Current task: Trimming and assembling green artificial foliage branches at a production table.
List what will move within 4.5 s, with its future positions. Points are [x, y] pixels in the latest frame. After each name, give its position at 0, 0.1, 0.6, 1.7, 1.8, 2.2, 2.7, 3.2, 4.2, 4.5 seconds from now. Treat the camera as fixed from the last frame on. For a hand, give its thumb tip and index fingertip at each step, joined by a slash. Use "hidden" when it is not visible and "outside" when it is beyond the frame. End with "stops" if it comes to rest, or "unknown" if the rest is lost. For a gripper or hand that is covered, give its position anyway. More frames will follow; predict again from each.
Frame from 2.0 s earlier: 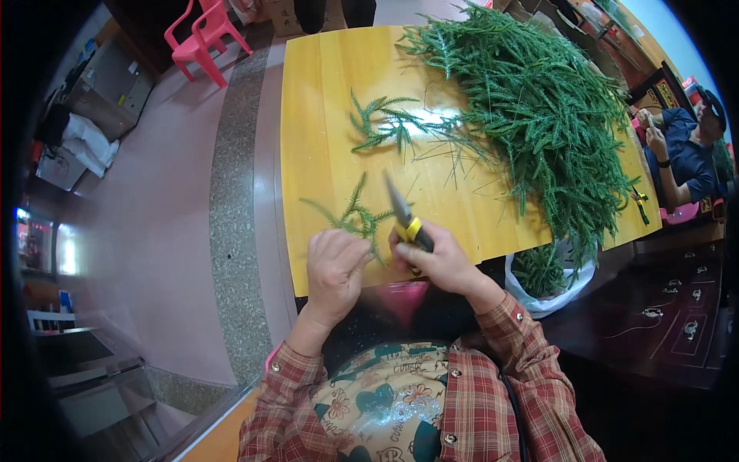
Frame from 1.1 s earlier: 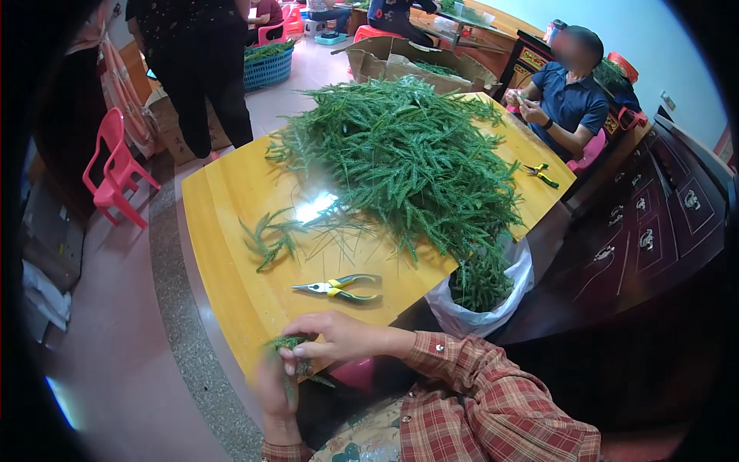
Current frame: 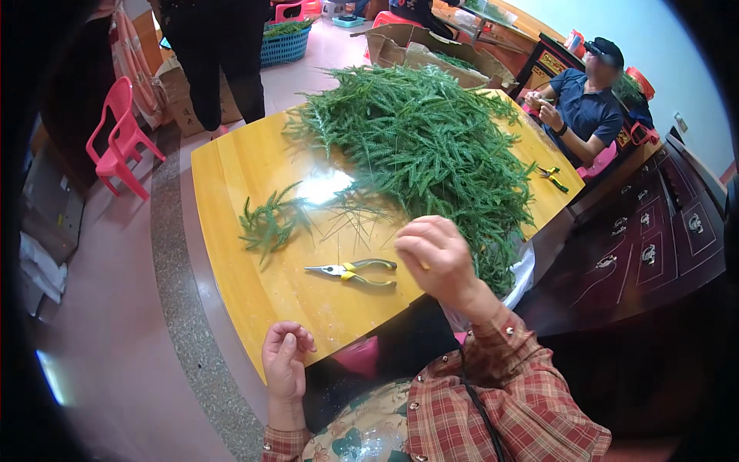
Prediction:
green foliage sprig: hidden hidden hidden [420, 87] [378, 105] [323, 276] [311, 304] [315, 307] [335, 318] [334, 323]
left hand: [290, 335]/[293, 328] [290, 339]/[294, 331] [265, 356]/[267, 346] [286, 324]/[287, 320] [298, 323]/[299, 318] [299, 280]/[317, 270] [311, 296]/[305, 289] [313, 311]/[306, 306] [326, 316]/[326, 317] [325, 316]/[323, 321]
right hand: [401, 252]/[403, 249] [425, 243]/[427, 239] [393, 143]/[388, 131] [438, 120]/[444, 114] [393, 166]/[396, 156] [377, 311]/[377, 301] [361, 324]/[357, 319] [343, 305]/[338, 301] [354, 312]/[352, 309] [357, 316]/[353, 311]

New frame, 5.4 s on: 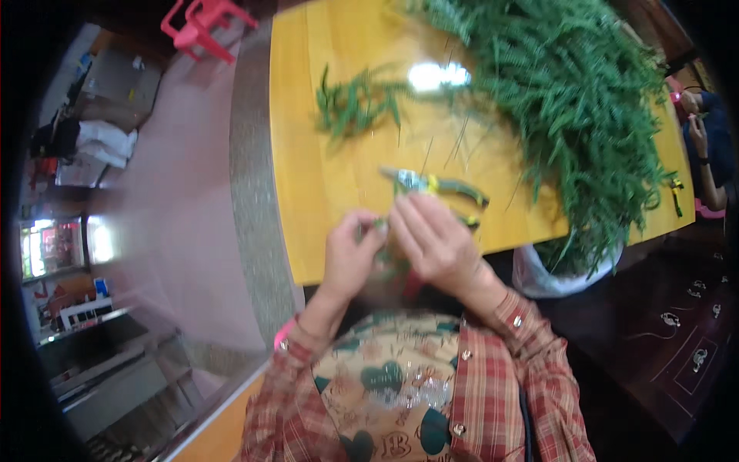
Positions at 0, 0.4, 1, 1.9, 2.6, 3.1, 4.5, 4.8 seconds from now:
green foliage sprig: [389, 240] [377, 271] [387, 262] [422, 266] [403, 271] [400, 280] [411, 273] [405, 269]
left hand: [382, 228]/[380, 224] [374, 240]/[370, 232] [383, 222]/[381, 226] [401, 237]/[394, 240] [395, 235]/[390, 246] [397, 261]/[391, 266] [410, 260]/[397, 255] [400, 243]/[393, 255]
right hand: [405, 233]/[396, 210] [404, 252]/[399, 236] [416, 245]/[408, 231] [414, 217]/[416, 227] [415, 239]/[410, 216] [422, 297]/[407, 273] [418, 254]/[414, 258] [414, 253]/[413, 249]

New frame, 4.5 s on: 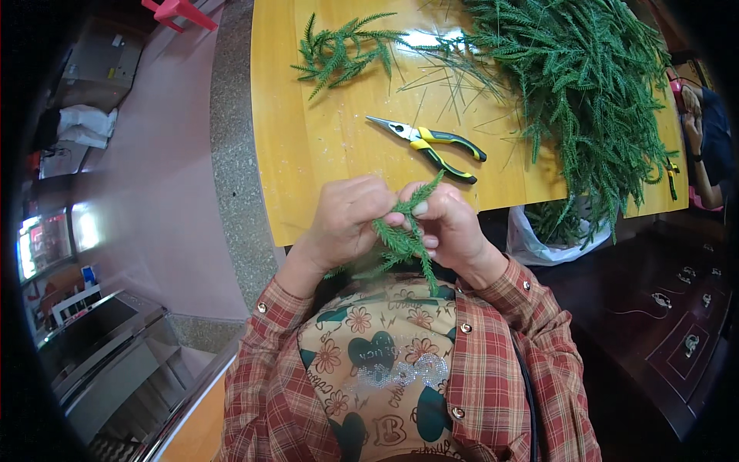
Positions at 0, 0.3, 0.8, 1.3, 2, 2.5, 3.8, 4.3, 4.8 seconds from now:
yellow and black needle-nose pliers: [423, 139] [423, 139] [423, 139] [423, 139] [423, 139] [423, 139] [423, 139] [427, 140] [462, 122]
green foliage sprig: [404, 231] [397, 226] [418, 160] [359, 158] [408, 177] [407, 164] [372, 164] [352, 163] [343, 161]
left hand: [403, 215]/[388, 210] [392, 196]/[384, 211] [283, 159]/[274, 140] [367, 185]/[376, 182] [404, 213]/[406, 202] [416, 209]/[408, 201] [380, 183]/[395, 186] [346, 182]/[366, 181] [338, 182]/[359, 176]
right hand: [412, 210]/[407, 214] [408, 207]/[407, 203] [447, 154]/[443, 154] [405, 202]/[396, 186] [417, 191]/[411, 184] [419, 173]/[423, 168] [468, 163]/[470, 160] [440, 170]/[451, 150] [469, 137]/[468, 148]

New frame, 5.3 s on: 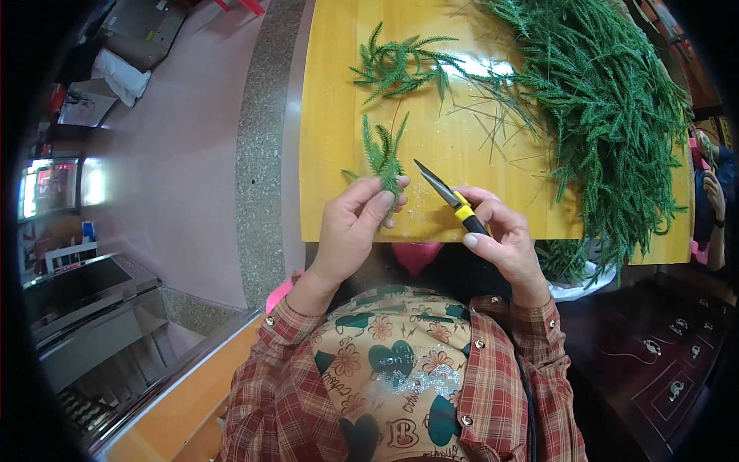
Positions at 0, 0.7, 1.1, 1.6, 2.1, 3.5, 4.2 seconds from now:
yellow and black needle-nose pliers: [461, 208] [449, 203] [442, 205] [434, 207] [444, 205] [443, 190] [483, 154]
green foliage sprig: [385, 165] [381, 161] [383, 164] [390, 167] [398, 154] [407, 141] [367, 143]
left hand: [389, 195]/[402, 181] [382, 189]/[398, 186] [393, 206]/[401, 201] [397, 212]/[408, 203] [398, 207]/[407, 201] [407, 181]/[417, 179] [355, 160]/[365, 169]
right hand: [467, 240]/[478, 234] [454, 234]/[468, 229] [448, 236]/[463, 228] [443, 230]/[444, 210] [448, 215]/[448, 188] [435, 195]/[438, 174] [469, 164]/[482, 154]

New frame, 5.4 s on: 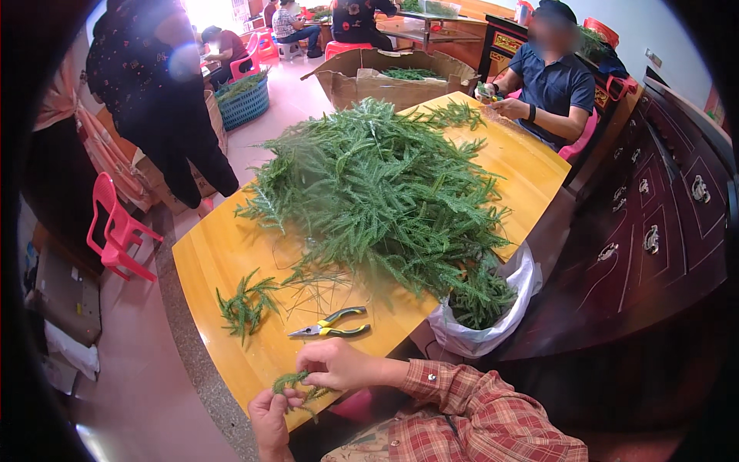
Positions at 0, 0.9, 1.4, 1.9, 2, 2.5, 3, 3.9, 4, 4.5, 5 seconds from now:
green foliage sprig: [294, 387] [294, 378] [290, 379] [287, 376] [288, 376] [281, 375] [276, 376] [277, 376] [277, 378] [281, 376] [264, 302]
left hand: [279, 394]/[290, 391] [271, 388]/[277, 375] [281, 393]/[286, 382] [284, 391]/[284, 379] [287, 390]/[286, 378] [277, 390]/[278, 379] [268, 391]/[272, 384] [269, 391]/[279, 388] [263, 393]/[277, 391] [270, 389]/[278, 380] [284, 393]/[290, 383]
right hand: [306, 379]/[302, 370] [299, 378]/[304, 366] [297, 367]/[295, 341] [304, 374]/[297, 354] [307, 373]/[306, 362] [301, 380]/[303, 367] [299, 388]/[292, 371] [299, 375]/[296, 368] [299, 377]/[296, 370] [303, 373]/[299, 365] [271, 292]/[269, 286]

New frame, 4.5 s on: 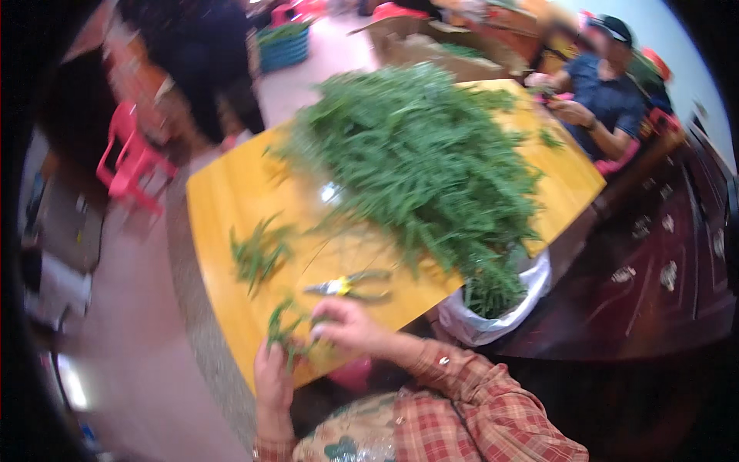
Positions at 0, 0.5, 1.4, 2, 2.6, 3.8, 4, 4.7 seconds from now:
green foliage sprig: [289, 329] [286, 247] [275, 243] hidden hidden hidden hidden hidden
small bunch of coiled green sprigs: [260, 253] [260, 253] [273, 242] [479, 212] [502, 280] hidden hidden hidden
straight green foliage sprig: hidden hidden hidden hidden hidden hidden [353, 152] [270, 321]
left hand: [274, 342]/[283, 333] [288, 349]/[296, 338] [303, 357]/[312, 346] [278, 368]/[289, 354] [285, 370]/[294, 356] [302, 376]/[311, 361] [298, 376]/[307, 361] [263, 341]/[295, 324]
right hand: [313, 330]/[311, 320] [297, 237]/[295, 229] [277, 242]/[277, 218] [485, 195]/[484, 167] [553, 270]/[567, 263] [393, 145]/[385, 137] [383, 141]/[368, 133] [356, 391]/[337, 395]

